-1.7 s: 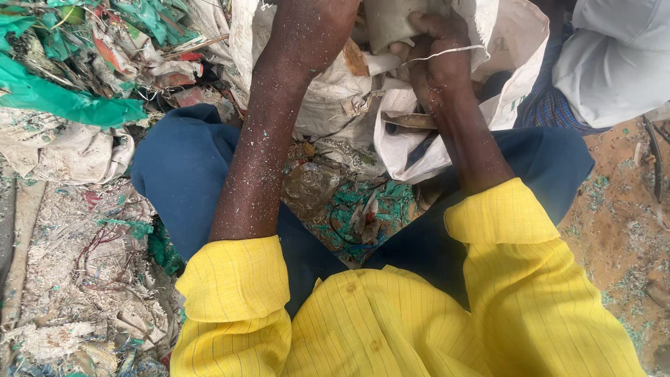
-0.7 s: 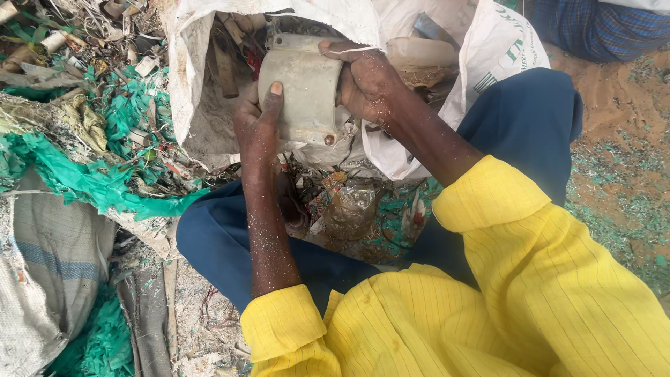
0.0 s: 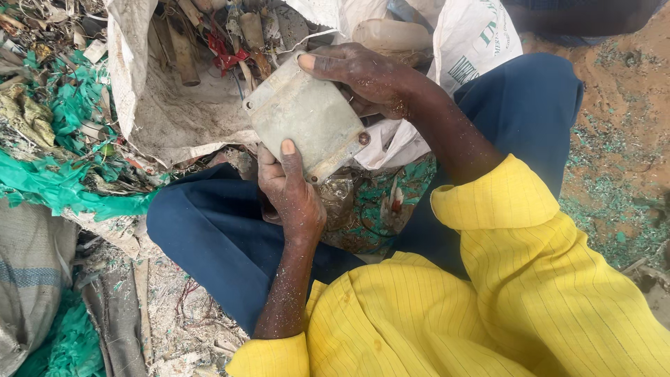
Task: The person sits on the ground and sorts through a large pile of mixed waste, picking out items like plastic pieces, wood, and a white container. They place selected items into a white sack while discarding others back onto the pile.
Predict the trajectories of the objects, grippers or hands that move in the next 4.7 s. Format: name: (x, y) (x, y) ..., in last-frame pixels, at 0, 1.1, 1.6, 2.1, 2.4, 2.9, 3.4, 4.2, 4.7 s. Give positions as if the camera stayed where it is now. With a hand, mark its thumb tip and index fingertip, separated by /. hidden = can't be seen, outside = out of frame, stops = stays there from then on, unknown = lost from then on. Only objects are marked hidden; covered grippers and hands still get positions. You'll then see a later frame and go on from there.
grey curved plastic plate: (306, 117) (370, 161) (418, 79) (377, 63) (397, 72) (456, 38) hidden hidden hidden
large white woven sack: (225, 68) (225, 68) (225, 68) (225, 68) (225, 68) (225, 68) (225, 68) (225, 68) (239, 46)
small white printed sack: (429, 68) (429, 68) (412, 68) (414, 58) (420, 58) (431, 70) (419, 68) (421, 49) (427, 67)
left hand: (288, 145)/(290, 132) (364, 160)/(363, 140) (364, 145)/(353, 123) (401, 168)/(412, 157) (418, 179)/(426, 174) (426, 175)/(443, 167) (429, 175)/(439, 166) (356, 151)/(355, 132) (292, 91)/(285, 70)
right hand: (310, 67)/(305, 67) (381, 160)/(382, 136) (432, 66)/(440, 77) (409, 55)/(392, 59) (426, 71)/(411, 73) (474, 55)/(472, 58) (419, 38)/(428, 21) (339, 80)/(334, 65) (269, 18)/outside

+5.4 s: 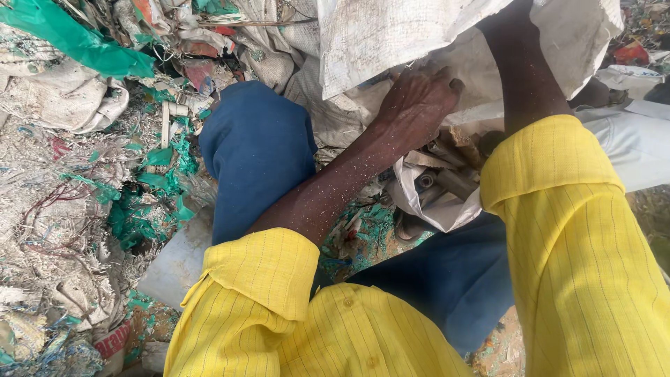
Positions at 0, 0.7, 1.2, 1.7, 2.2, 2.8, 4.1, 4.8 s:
beige perforated square plate: hidden hidden (472, 45) (511, 70) (468, 87) (472, 95) (456, 135) (509, 164)
large white woven sack: (440, 47) (439, 40) (437, 52) (490, 33) (493, 42) stops
small white printed sack: (445, 173) (445, 173) (445, 173) (445, 173) (445, 173) (445, 173) (445, 173) (473, 174)
left hand: (429, 105)/(445, 88) (441, 82)/(444, 57) (364, 52)/(361, 38) (411, 49)/(406, 29) (425, 69)/(428, 50) (431, 71)/(434, 50) (404, 44)/(451, 46) (441, 183)/(444, 176)
right hand: (469, 12)/(480, 2) (470, 25)/(476, 20) (493, 79)/(501, 62) (524, 119)/(528, 116) (484, 128)/(479, 118) (479, 135)/(488, 106) (461, 186)/(478, 167) (541, 157)/(518, 148)

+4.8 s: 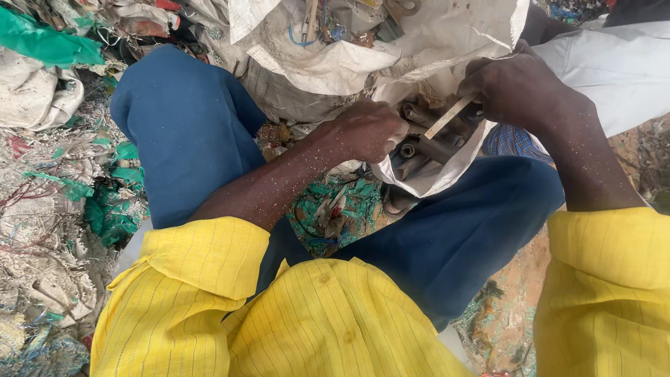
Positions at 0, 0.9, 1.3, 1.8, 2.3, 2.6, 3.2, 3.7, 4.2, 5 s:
long straight beige pipe: hidden hidden hidden outside outside outside (421, 11) (434, 93) (430, 10) (365, 19)
large white woven sack: (361, 37) (371, 35) (350, 25) outside outside outside outside outside stops
small white printed sack: (434, 136) (471, 122) stops
left hand: (388, 143)/(391, 136) (390, 96)/(399, 77) (377, 68)/(378, 52) outside outside outside outside (380, 98)/(418, 74) (481, 31)/outside (364, 74)/(371, 28)
right hand: (483, 105)/(461, 99) (411, 115)/(399, 97) (372, 38)/(376, 7) outside outside outside (404, 100)/(369, 102) (454, 190)/(409, 203) (548, 166)/(485, 165) (413, 130)/(402, 111)

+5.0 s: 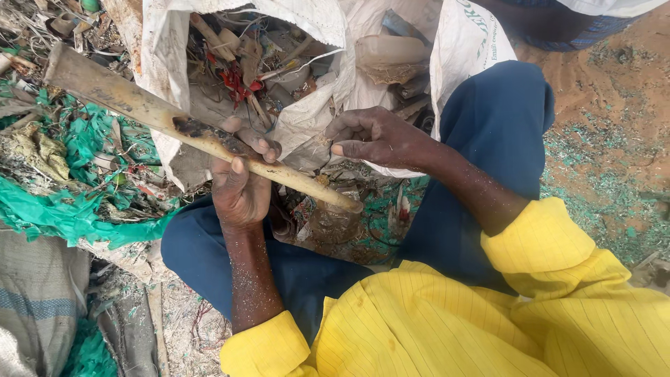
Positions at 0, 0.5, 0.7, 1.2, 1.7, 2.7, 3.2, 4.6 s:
long straight beige pipe: (204, 136) (340, 122) (347, 123) (351, 111) (327, 62) (315, 73) (371, 35) (372, 89)
small white printed sack: (419, 79) (419, 79) (419, 79) (419, 79) (382, 105) (396, 95) stops
left hand: (240, 161)/(236, 121) (349, 157)/(331, 133) (339, 162)/(331, 133) (326, 156)/(324, 126) (368, 166)/(359, 148) (414, 176)/(424, 169) (421, 177)/(424, 177) (418, 172)/(431, 160)
right hand: (335, 154)/(328, 139) (326, 148)/(323, 110) (329, 136)/(337, 118) (377, 61)/(385, 49) (353, 43)/(366, 14) (335, 40)/(341, 16) (383, 8)/outside (430, 43)/(434, 27)

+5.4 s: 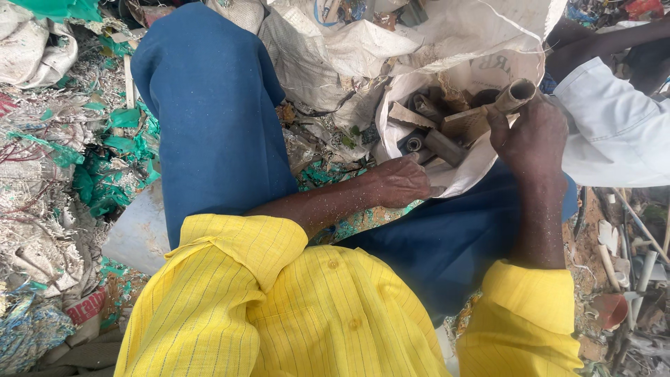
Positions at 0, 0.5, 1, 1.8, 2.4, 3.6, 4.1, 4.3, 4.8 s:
long straight beige pipe: (509, 101) (485, 88) (417, 107) (430, 131) stops
wavy bent beige pipe: hidden hidden hidden hidden hidden outside (521, 79) (512, 91) (513, 81)
large white woven sack: (393, 26) (393, 26) (393, 26) (388, 29) (426, 9) outside outside outside outside
left hand: (421, 186)/(440, 184) (417, 186)/(440, 182) (416, 193)/(432, 181) (408, 167)/(418, 167) (409, 114)/(415, 111) (412, 63)/(422, 34) (428, 58)/(439, 7) (423, 63)/(441, 16) (421, 46)/(416, 21)
right hand: (488, 112)/(506, 100) (468, 99)/(485, 84) (421, 124)/(425, 99) (431, 2)/outside (401, 39)/(420, 19) (507, 3)/(496, 1) (618, 72)/(592, 54) (618, 84)/(592, 71) (624, 110)/(607, 104)

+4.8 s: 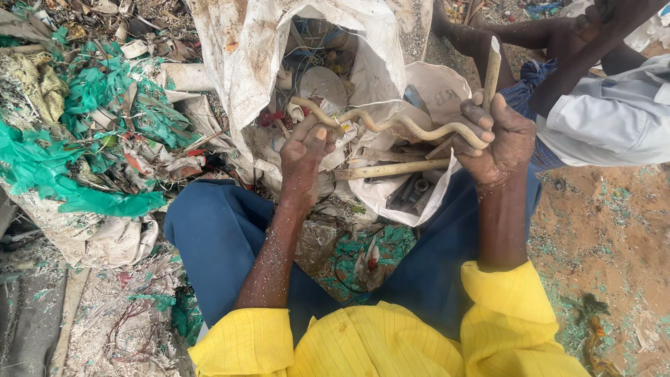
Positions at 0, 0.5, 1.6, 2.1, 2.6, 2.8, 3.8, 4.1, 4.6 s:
wavy bent beige pipe: (403, 121) (395, 137) (361, 174) (368, 174) (364, 175) (363, 175) (341, 172) (352, 175) (357, 166)
left hand: (323, 132)/(318, 114) (310, 129)/(316, 123) (303, 138)/(307, 133) (293, 135)/(302, 133) (291, 135)/(300, 134) (291, 135)/(296, 130) (283, 132)/(289, 123) (284, 133)/(297, 130) (280, 129)/(290, 118)
right hand: (505, 100)/(483, 104) (505, 114)/(475, 125) (430, 216)/(420, 197) (443, 208)/(425, 183) (439, 201)/(422, 190) (437, 202)/(420, 191) (405, 209)/(394, 198) (430, 194)/(407, 188) (449, 170)/(427, 164)

